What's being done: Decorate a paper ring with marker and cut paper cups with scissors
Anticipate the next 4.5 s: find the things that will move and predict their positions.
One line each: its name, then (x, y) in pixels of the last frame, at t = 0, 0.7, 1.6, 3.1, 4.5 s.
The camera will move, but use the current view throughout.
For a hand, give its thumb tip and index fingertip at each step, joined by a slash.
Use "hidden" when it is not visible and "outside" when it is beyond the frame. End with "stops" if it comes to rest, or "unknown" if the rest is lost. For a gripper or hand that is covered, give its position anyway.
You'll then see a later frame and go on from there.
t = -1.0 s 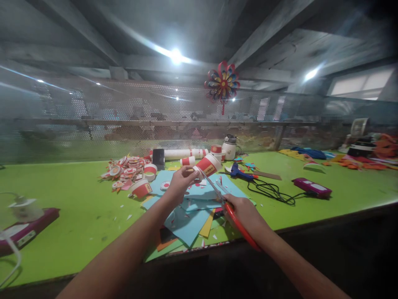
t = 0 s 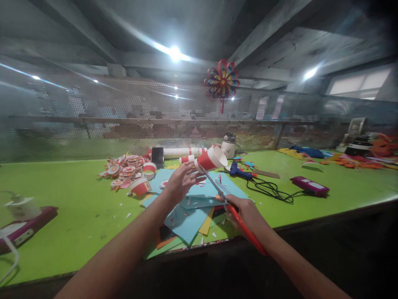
left hand: (196, 165)/(198, 164) (200, 168)/(199, 165) stops

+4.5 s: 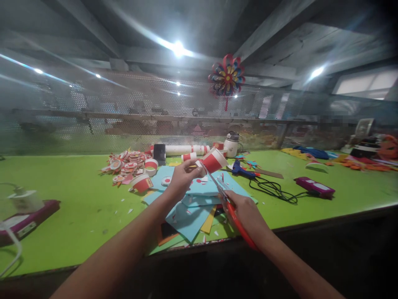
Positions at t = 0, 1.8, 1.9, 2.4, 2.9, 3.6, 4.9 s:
red-handled scissors: (229, 203) hidden (228, 203) (228, 203) (226, 201) (228, 200) (237, 193)
red and white paper cup: (213, 161) (213, 162) (212, 159) (210, 159) (209, 161) (210, 171) (210, 171)

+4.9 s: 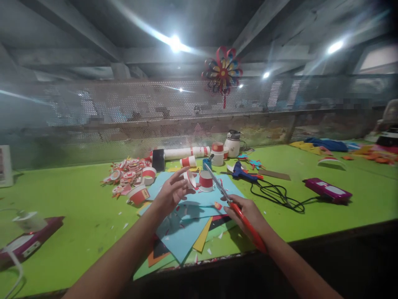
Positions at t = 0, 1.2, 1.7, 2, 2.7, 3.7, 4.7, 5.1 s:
red-handled scissors: (233, 205) (214, 204) stops
paper cup base ring: (190, 179) (182, 168) (179, 170) (179, 172) stops
left hand: (188, 180)/(190, 168) (187, 172)/(183, 158) (181, 174)/(180, 161) (182, 174)/(179, 164) (177, 170)/(180, 170) (181, 175)/(181, 168) stops
right hand: (224, 207)/(221, 202) (204, 203)/(202, 198) (205, 206)/(202, 202) (208, 208)/(203, 204) (210, 204)/(204, 200) (208, 208)/(202, 205) stops

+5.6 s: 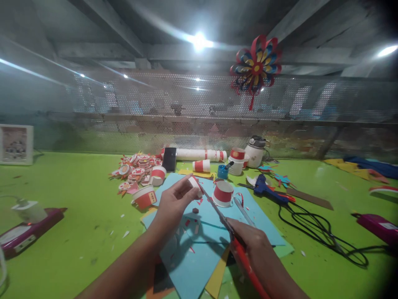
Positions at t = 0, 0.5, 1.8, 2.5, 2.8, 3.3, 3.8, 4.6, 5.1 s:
right hand: (227, 235)/(218, 234) (227, 234)/(217, 228) (230, 237)/(216, 227) (227, 234)/(217, 223) (227, 235)/(217, 226) (228, 235)/(218, 220) stops

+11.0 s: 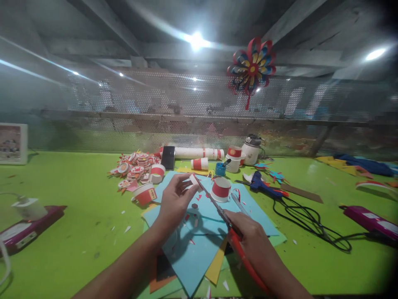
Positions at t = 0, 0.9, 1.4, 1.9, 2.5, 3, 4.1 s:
left hand: (199, 186)/(193, 178) (196, 183)/(193, 175) (198, 184)/(194, 174) (198, 184)/(194, 175) (197, 184)/(191, 171) (200, 186)/(194, 171) (202, 190)/(196, 170)

